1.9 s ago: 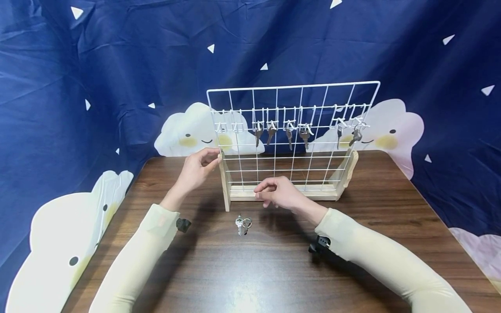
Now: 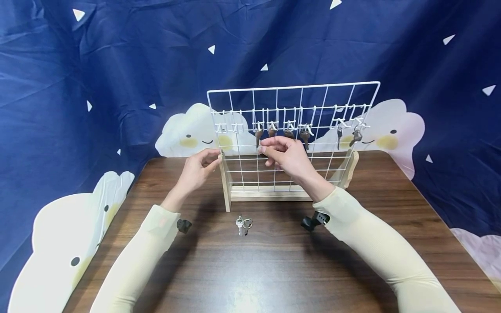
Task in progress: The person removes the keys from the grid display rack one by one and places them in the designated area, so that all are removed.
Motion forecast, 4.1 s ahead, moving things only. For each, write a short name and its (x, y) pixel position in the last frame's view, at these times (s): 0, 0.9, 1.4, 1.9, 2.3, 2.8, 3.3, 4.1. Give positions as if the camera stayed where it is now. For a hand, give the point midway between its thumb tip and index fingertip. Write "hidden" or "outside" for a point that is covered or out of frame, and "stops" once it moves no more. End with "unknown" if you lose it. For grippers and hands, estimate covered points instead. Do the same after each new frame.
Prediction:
silver key on a ring: (258, 136) (258, 136) (258, 136) (258, 138) (256, 138) (256, 141) (257, 143) (254, 151)

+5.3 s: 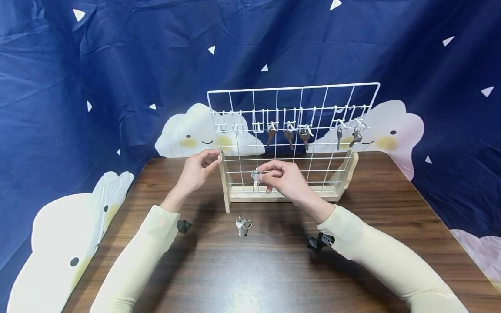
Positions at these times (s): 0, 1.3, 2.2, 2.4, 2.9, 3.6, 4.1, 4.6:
silver key on a ring: (255, 177) (257, 202) (259, 217) (260, 221) (261, 224) stops
right hand: (263, 174) (265, 198) (267, 214) (268, 218) (268, 221) (270, 221) (272, 221) (274, 211)

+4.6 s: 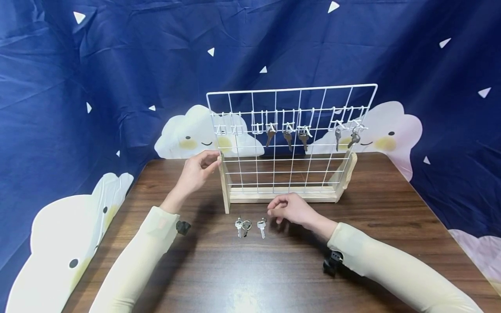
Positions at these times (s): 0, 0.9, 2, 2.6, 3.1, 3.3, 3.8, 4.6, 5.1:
right hand: (274, 212) (276, 192) (276, 167) (276, 152) (276, 144) (276, 143) stops

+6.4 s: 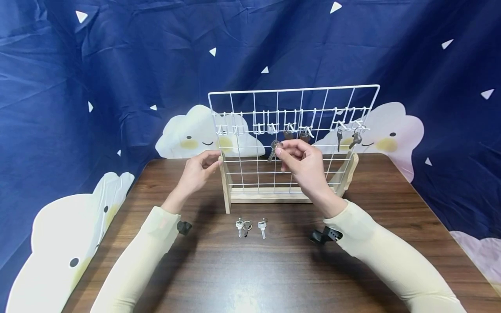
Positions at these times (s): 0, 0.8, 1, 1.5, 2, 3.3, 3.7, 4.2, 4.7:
silver key on a ring: (275, 150) (275, 165) (276, 170) (277, 181) (277, 189) (275, 211) (276, 218) (277, 222) (278, 225)
right hand: (283, 149) (283, 164) (284, 168) (284, 177) (284, 186) (282, 208) (284, 215) (285, 221) (285, 223)

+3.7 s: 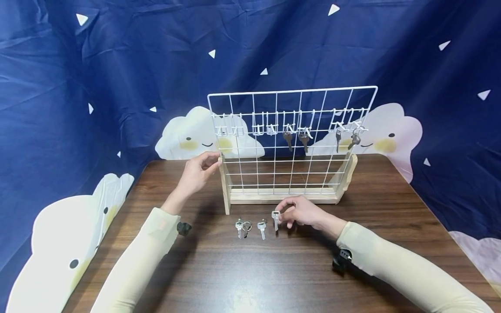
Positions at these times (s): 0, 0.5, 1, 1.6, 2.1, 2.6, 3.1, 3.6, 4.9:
silver key on a ring: (276, 218) (277, 223) (277, 226) stops
right hand: (283, 216) (284, 221) (285, 224) (287, 223) (289, 220) (290, 210) (292, 198) (294, 190) (300, 156)

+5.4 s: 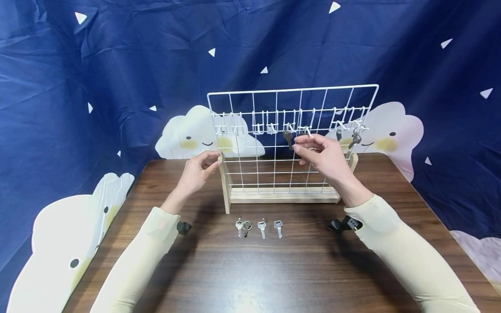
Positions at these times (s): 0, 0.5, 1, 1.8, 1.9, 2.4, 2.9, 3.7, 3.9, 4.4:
silver key on a ring: (288, 137) (288, 137) (287, 138) (287, 141) (288, 142) (291, 145) (295, 148) (297, 154) (297, 158) (297, 166)
right hand: (300, 145) (296, 142) (293, 139) (293, 141) (294, 142) (298, 145) (303, 147) (304, 151) (304, 154) (304, 161)

